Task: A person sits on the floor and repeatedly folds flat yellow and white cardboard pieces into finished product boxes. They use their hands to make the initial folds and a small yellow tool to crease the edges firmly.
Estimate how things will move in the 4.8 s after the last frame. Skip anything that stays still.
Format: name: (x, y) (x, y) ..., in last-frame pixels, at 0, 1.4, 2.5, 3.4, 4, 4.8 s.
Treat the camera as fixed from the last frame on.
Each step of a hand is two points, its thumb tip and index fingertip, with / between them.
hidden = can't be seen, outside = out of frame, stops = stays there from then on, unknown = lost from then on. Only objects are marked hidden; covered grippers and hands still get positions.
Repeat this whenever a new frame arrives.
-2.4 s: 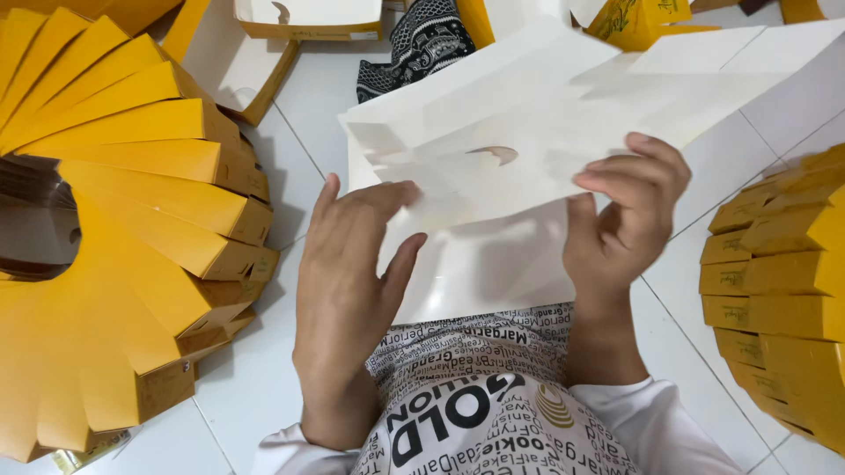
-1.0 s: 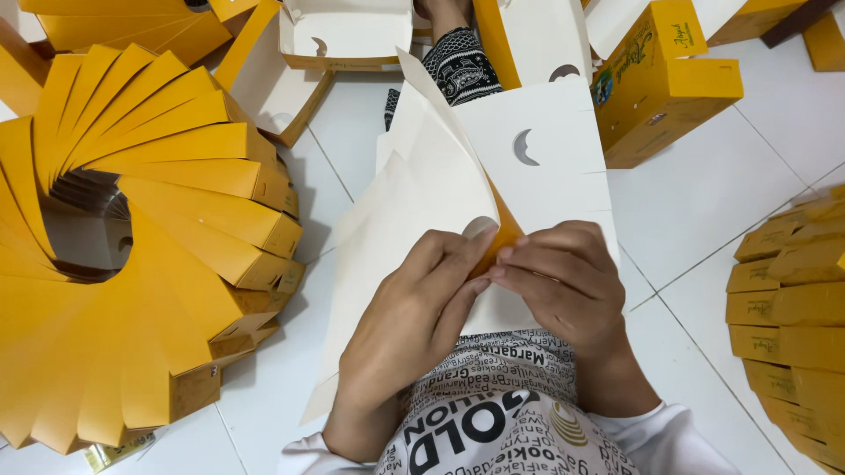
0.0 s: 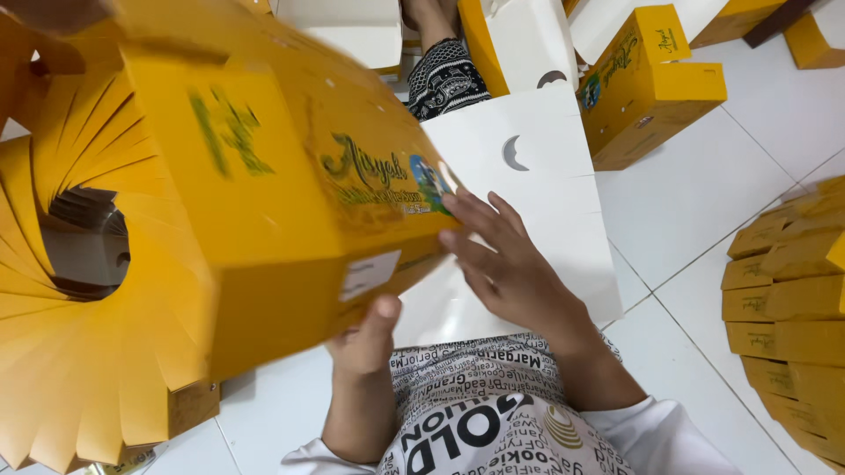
yellow and white cardboard box: (291, 185) (470, 201) (404, 160) (374, 216) (335, 208) (426, 257)
left hand: (401, 333)/(406, 263) (432, 289)/(465, 271) (474, 252)/(478, 218) (431, 241)/(442, 228) (428, 260)/(390, 229) (468, 263)/(459, 244)
right hand: (461, 264)/(433, 246) (455, 288)/(450, 302) (506, 279)/(500, 206) (481, 252)/(457, 237) (468, 272)/(432, 260) (505, 261)/(503, 259)

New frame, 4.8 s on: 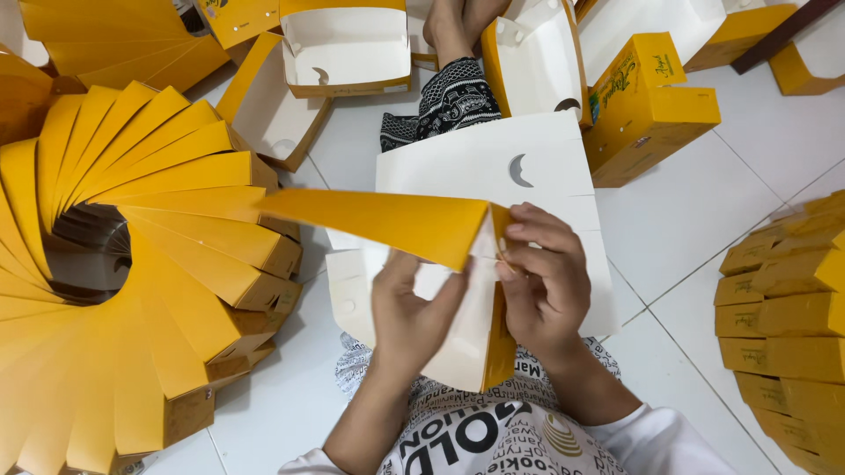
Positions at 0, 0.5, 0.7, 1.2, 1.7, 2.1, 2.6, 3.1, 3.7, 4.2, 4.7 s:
yellow and white cardboard box: (429, 264) (395, 277) (374, 215) (419, 180) (477, 175) (478, 184) (443, 178) (366, 226) (381, 259) (369, 302) (386, 271)
left hand: (470, 270)/(461, 252) (476, 305)/(450, 279) (440, 278)/(420, 258) (461, 312)/(462, 263) (451, 260)/(424, 255) (488, 274)/(496, 264) (451, 254)/(438, 259) (496, 301)/(482, 273) (486, 261)/(457, 225) (492, 247)/(480, 229) (495, 269)/(493, 266)
right hand: (506, 268)/(505, 267) (487, 305)/(480, 278) (455, 311)/(451, 268) (469, 306)/(504, 208) (502, 282)/(504, 293) (494, 290)/(504, 313) (488, 258)/(496, 257) (458, 277)/(468, 249) (508, 248)/(512, 250) (489, 284)/(472, 256) (491, 257)/(505, 219)

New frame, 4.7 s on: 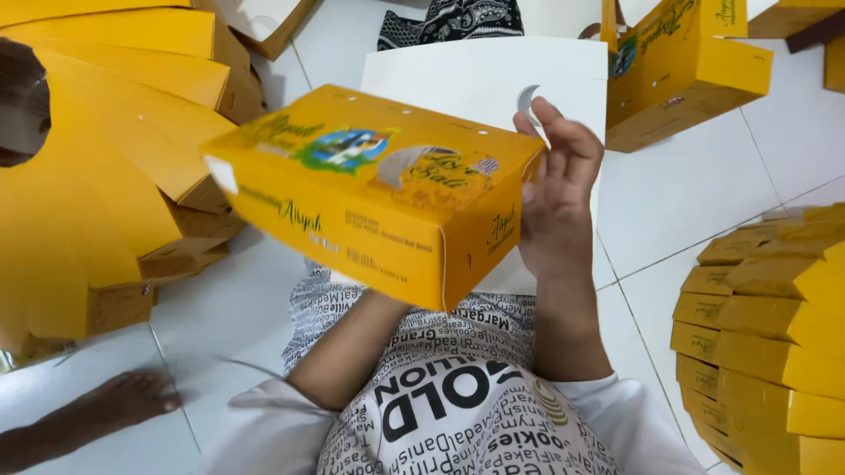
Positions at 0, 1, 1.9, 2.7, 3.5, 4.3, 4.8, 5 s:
yellow and white cardboard box: (383, 185) (576, 26) hidden hidden hidden hidden hidden hidden
bunch of flat yellow and white cardboard sheets: (482, 92) (482, 92) (473, 163) (476, 141) (473, 146) (480, 144) (494, 140) (524, 129)
left hand: (512, 207)/(512, 204) (526, 294)/(541, 280) (382, 139)/(350, 126) (353, 103)/(332, 97) (352, 171)/(335, 160) (349, 169)/(335, 161) (332, 157)/(313, 135) (293, 141)/(277, 88)
right hand: (522, 190)/(548, 147) (599, 170)/(640, 155) (562, 147)/(604, 133) (620, 154)/(628, 149) (588, 172)/(600, 162) (620, 171)/(632, 167) (645, 175)/(677, 173) (768, 198)/(812, 200)

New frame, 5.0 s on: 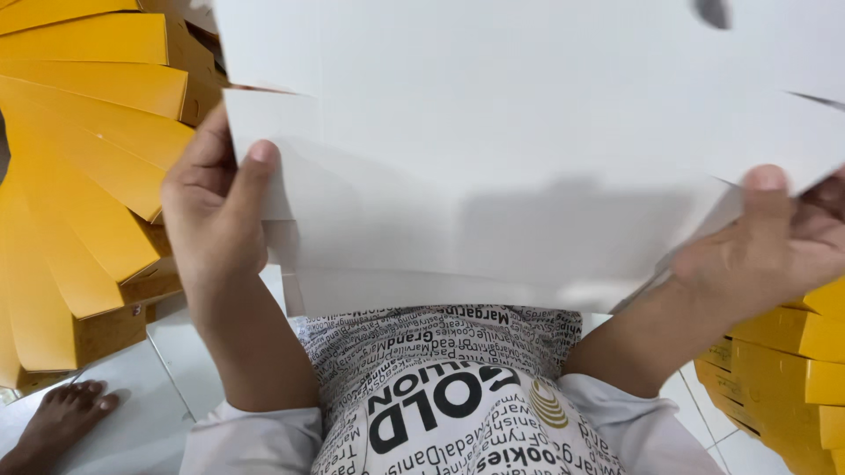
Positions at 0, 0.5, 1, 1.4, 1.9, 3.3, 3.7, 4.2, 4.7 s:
bunch of flat yellow and white cardboard sheets: (502, 119) (460, 73) (448, 74) (475, 48) (493, 83) (454, 86) (488, 84) (466, 129) (461, 110)
left hand: (262, 149)/(241, 94) (313, 131)/(267, 131) (311, 128)/(271, 96) (316, 105)/(284, 65) (362, 140)/(321, 91) (373, 162)/(346, 149) (467, 215)/(458, 167) (473, 228)/(446, 221) (483, 165)/(470, 128)
right hand: (773, 171)/(822, 169) (709, 124)/(764, 111) (781, 132)/(786, 121) (731, 131)/(735, 122) (677, 158)/(679, 135) (482, 222)/(496, 181) (488, 204)/(500, 173) (488, 228)/(496, 218) (482, 157)/(480, 117)

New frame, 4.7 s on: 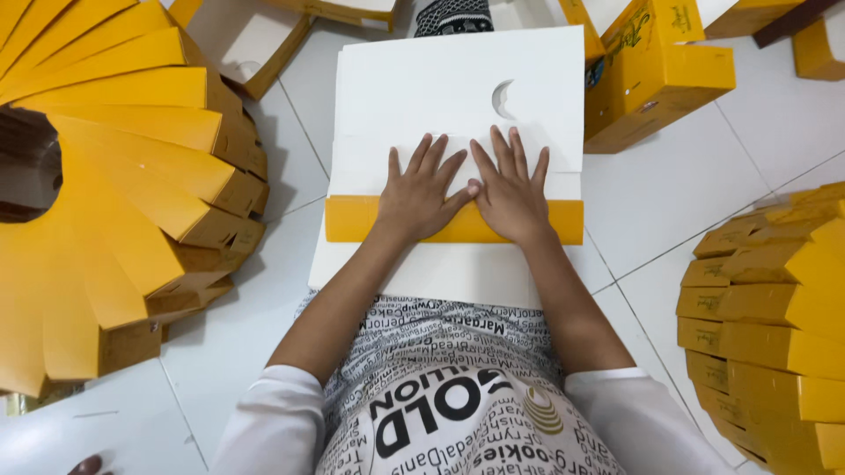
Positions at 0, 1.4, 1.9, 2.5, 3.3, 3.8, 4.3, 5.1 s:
bunch of flat yellow and white cardboard sheets: (457, 145) (464, 147) (463, 149) (475, 160) (488, 172) (493, 171) (484, 197) (487, 205)
left hand: (477, 193)/(465, 160) (457, 224)/(460, 207) (459, 225)/(460, 208) (457, 240)/(451, 231) (480, 273)/(457, 224) (477, 262)/(445, 231) (510, 311)/(450, 286) (492, 171)/(474, 144)
right hand: (476, 186)/(474, 151) (470, 183)/(463, 179) (473, 188)/(464, 184) (456, 236)/(466, 228) (478, 224)/(465, 210) (471, 246)/(495, 220) (498, 277)/(512, 289) (496, 184)/(500, 167)

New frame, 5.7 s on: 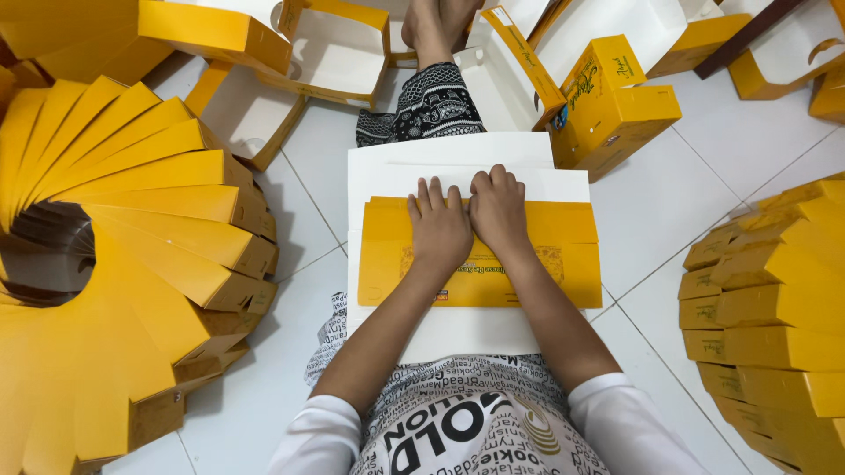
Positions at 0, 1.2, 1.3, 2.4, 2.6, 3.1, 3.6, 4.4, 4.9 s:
bunch of flat yellow and white cardboard sheets: (478, 244) (478, 248) (478, 247) (478, 247) (478, 247) (478, 247) (484, 249) (460, 180) (564, 84)
left hand: (466, 215)/(455, 202) (464, 224)/(459, 212) (464, 225)/(459, 211) (464, 226)/(459, 212) (464, 226)/(459, 212) (464, 226)/(459, 212) (362, 199)/(364, 187) (333, 189)/(315, 155) (392, 168)/(342, 158)
right hand: (481, 206)/(477, 203) (471, 214)/(467, 212) (472, 214)/(467, 213) (472, 214)/(467, 213) (472, 214)/(467, 213) (471, 214)/(467, 213) (433, 253)/(453, 205) (591, 166)/(550, 145) (675, 164)/(751, 149)

